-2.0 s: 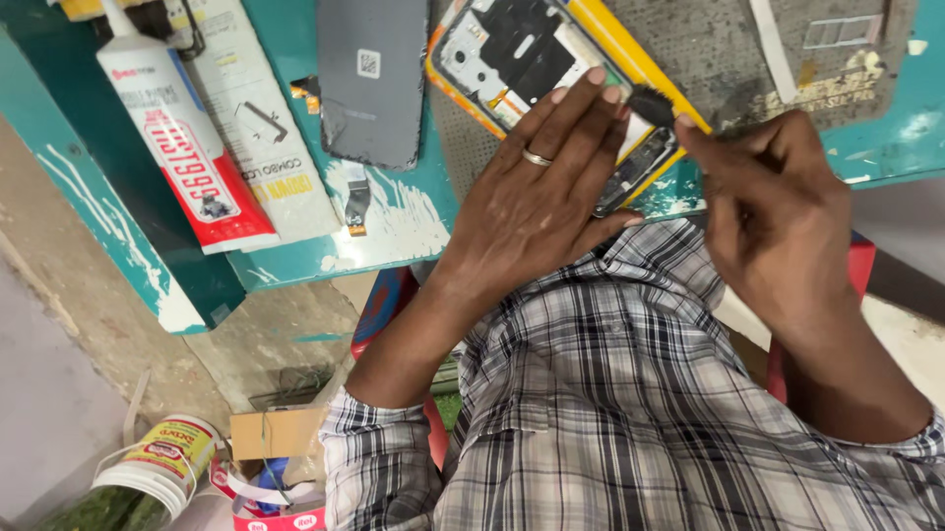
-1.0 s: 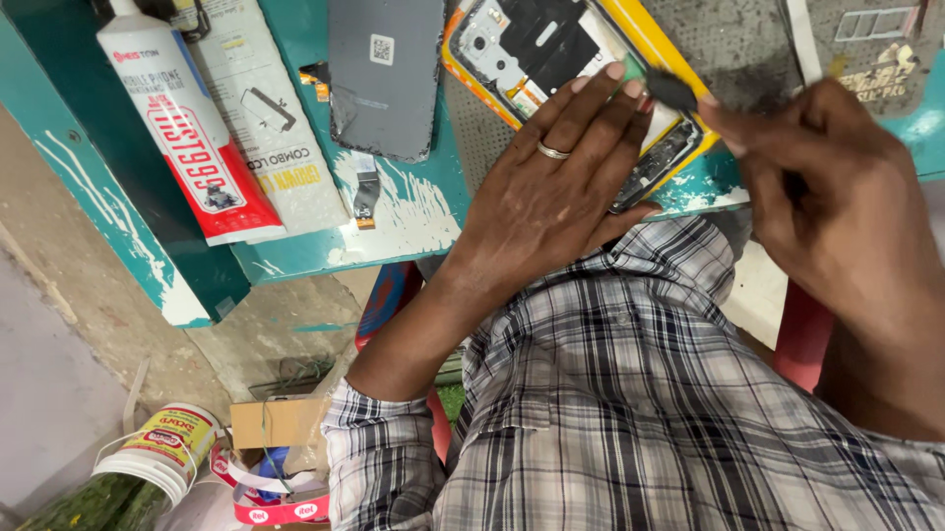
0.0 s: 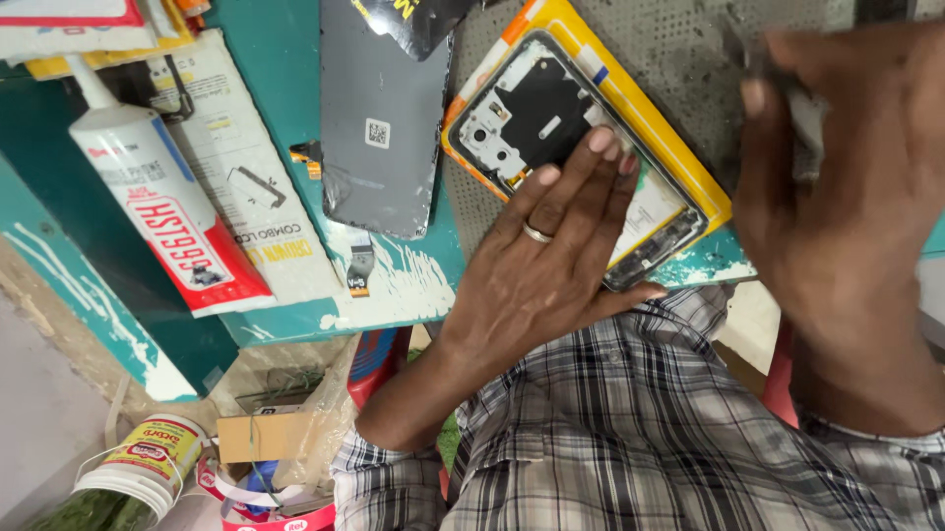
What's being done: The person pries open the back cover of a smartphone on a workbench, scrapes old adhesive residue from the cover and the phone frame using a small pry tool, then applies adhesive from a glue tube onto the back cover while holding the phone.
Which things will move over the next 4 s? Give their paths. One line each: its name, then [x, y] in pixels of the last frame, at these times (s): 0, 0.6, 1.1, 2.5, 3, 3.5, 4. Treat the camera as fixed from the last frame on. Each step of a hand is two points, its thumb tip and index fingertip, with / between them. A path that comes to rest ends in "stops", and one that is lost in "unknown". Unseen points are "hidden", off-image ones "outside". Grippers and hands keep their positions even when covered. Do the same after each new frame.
opened smartphone frame: [576, 162] [606, 177] [611, 165] [609, 156] [606, 158] [605, 165] [610, 166]
yellow and orange packet: [586, 152] [586, 152] [586, 152] [586, 152] [586, 152] [586, 152] [611, 153]
green and black brush: [914, 162] [916, 142] stops
metal tweezers: [775, 96] [759, 190] [725, 155] [716, 162] [722, 175] [816, 171] [915, 205]
left hand: [668, 290]/[621, 159] [704, 304]/[665, 180] [715, 296]/[660, 187] [704, 282]/[662, 172] [699, 289]/[652, 180] [691, 298]/[664, 179] [604, 77]/[620, 52]
right hand: [759, 119]/[779, 80] [735, 202]/[695, 149] [710, 181]/[664, 114] [699, 186]/[656, 101] [708, 197]/[664, 113] [798, 169]/[783, 108] [854, 178]/[893, 134]

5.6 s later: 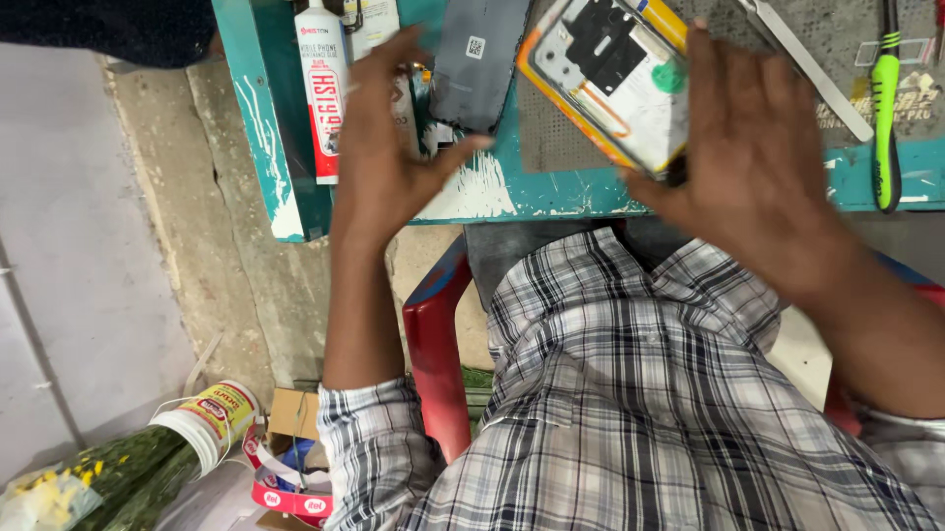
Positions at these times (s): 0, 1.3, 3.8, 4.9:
opened smartphone frame: [622, 81] [623, 101] [628, 104] [627, 119]
yellow and orange packet: [620, 81] [618, 102] [622, 103] [627, 121]
metal tweezers: [805, 62] hidden [818, 30] [800, 175]
left hand: [483, 144]/[408, 39] [651, 163]/[683, 88] [646, 168]/[686, 87] [644, 156]/[723, 117]
right hand: [635, 183]/[702, 29] [901, 72]/[893, 39] [844, 29]/outside [772, 190]/[758, 114]

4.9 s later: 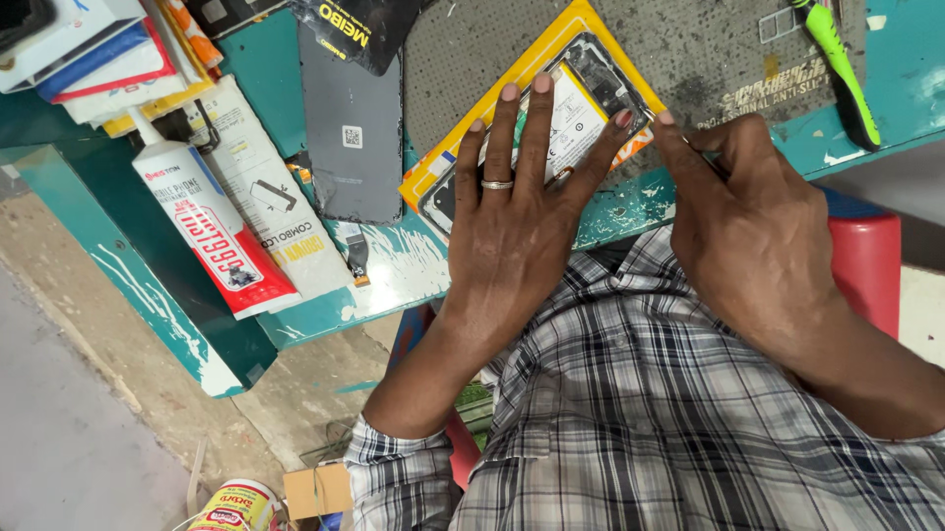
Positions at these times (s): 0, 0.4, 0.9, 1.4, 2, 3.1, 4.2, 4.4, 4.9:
metal tweezers: [713, 167] [705, 152] [697, 145] [674, 124] [651, 92] [683, 97] [735, 123] [705, 165] [681, 201]
left hand: [559, 171]/[623, 121] [552, 170]/[624, 118] [560, 173]/[622, 115] [560, 171]/[620, 112] [564, 171]/[616, 116] [562, 168]/[617, 113] [568, 202]/[578, 113] [525, 226]/[464, 120] [552, 206]/[481, 106]
right hand: [691, 183]/[656, 117] [678, 162]/[648, 103] [670, 159]/[641, 96] [652, 151]/[632, 78] [635, 128]/[617, 44] [656, 115]/[629, 70] [705, 109]/[697, 59] [676, 151]/[686, 85] [607, 207]/[632, 111]

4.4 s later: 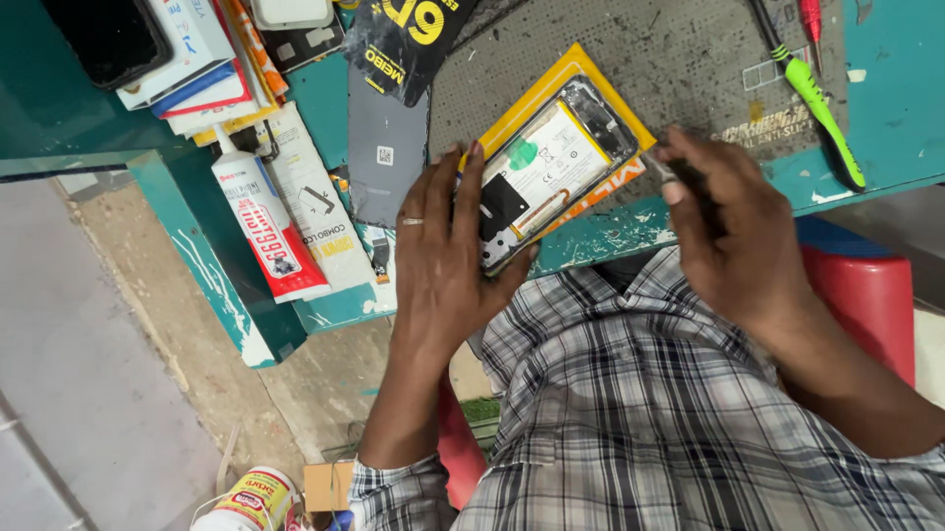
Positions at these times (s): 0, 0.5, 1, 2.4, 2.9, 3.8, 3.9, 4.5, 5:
opened smartphone frame: [543, 174] [545, 161] [531, 191] [529, 200] [546, 163] [567, 150] stops
yellow and orange packet: [545, 159] [547, 150] [531, 180] [533, 181] [549, 152] [553, 147] stops
metal tweezers: [694, 199] [680, 239] [676, 194] [656, 214] [646, 178] [685, 231] [670, 226] [654, 199] [617, 162]
left hand: [533, 245]/[479, 150] [557, 229]/[492, 139] [575, 216]/[590, 148] [510, 308]/[469, 194] [548, 270]/[520, 208] [577, 267]/[531, 142] [573, 269]/[532, 144] [629, 272]/[617, 160] [633, 270]/[619, 162]
right hand: [669, 185]/[677, 128] [606, 232]/[629, 148] [672, 187]/[653, 140] [668, 197]/[654, 154] [645, 161]/[621, 125] [667, 199]/[670, 170] [657, 198]/[661, 168] [671, 187]/[638, 144] [648, 156]/[614, 115]

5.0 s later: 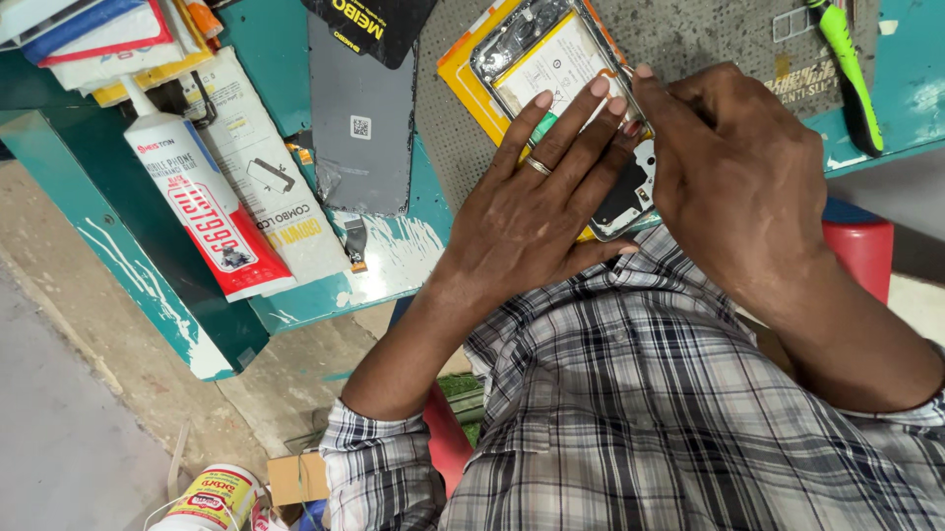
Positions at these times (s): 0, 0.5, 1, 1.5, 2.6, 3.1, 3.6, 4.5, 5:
metal tweezers: [679, 125] [654, 66] [647, 56] [659, 64] [769, 73] stops
dark bottle with yellow label: hidden hidden hidden hidden hidden hidden [765, 88] [723, 73] hidden
left hand: [643, 251]/[629, 131] [645, 245]/[623, 134] [642, 241]/[618, 138] [644, 240]/[625, 127] [641, 238]/[625, 113] [632, 237]/[637, 141] [629, 239]/[643, 150] [627, 238]/[639, 151] [622, 234]/[636, 146]
right hand: [669, 123]/[637, 73] [625, 105]/[604, 26] [617, 89]/[603, 13] [624, 79]/[596, 5] [723, 77]/[729, 41] unknown

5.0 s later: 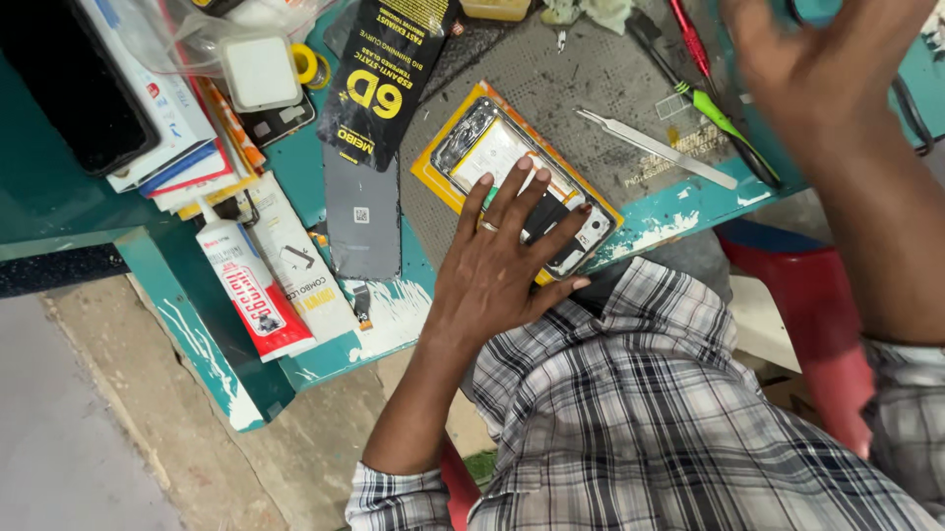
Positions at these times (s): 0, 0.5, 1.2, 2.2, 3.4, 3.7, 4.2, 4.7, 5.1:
opened smartphone frame: [524, 189] [524, 188] [522, 185] [523, 183] [524, 183] [524, 183] [524, 171] stops
yellow and orange packet: [517, 183] [516, 183] [515, 182] [513, 181] [513, 179] [514, 179] [512, 170] stops
metal tweezers: [659, 149] [659, 149] [676, 232] [640, 203] [576, 153] [574, 147] hidden hidden hidden
left hand: [588, 284]/[585, 211] [590, 282]/[587, 210] [593, 283]/[584, 205] [594, 279]/[583, 202] [596, 279]/[582, 207] [594, 274]/[578, 201] [583, 254]/[570, 186] [580, 245]/[565, 173] [582, 249]/[567, 179]

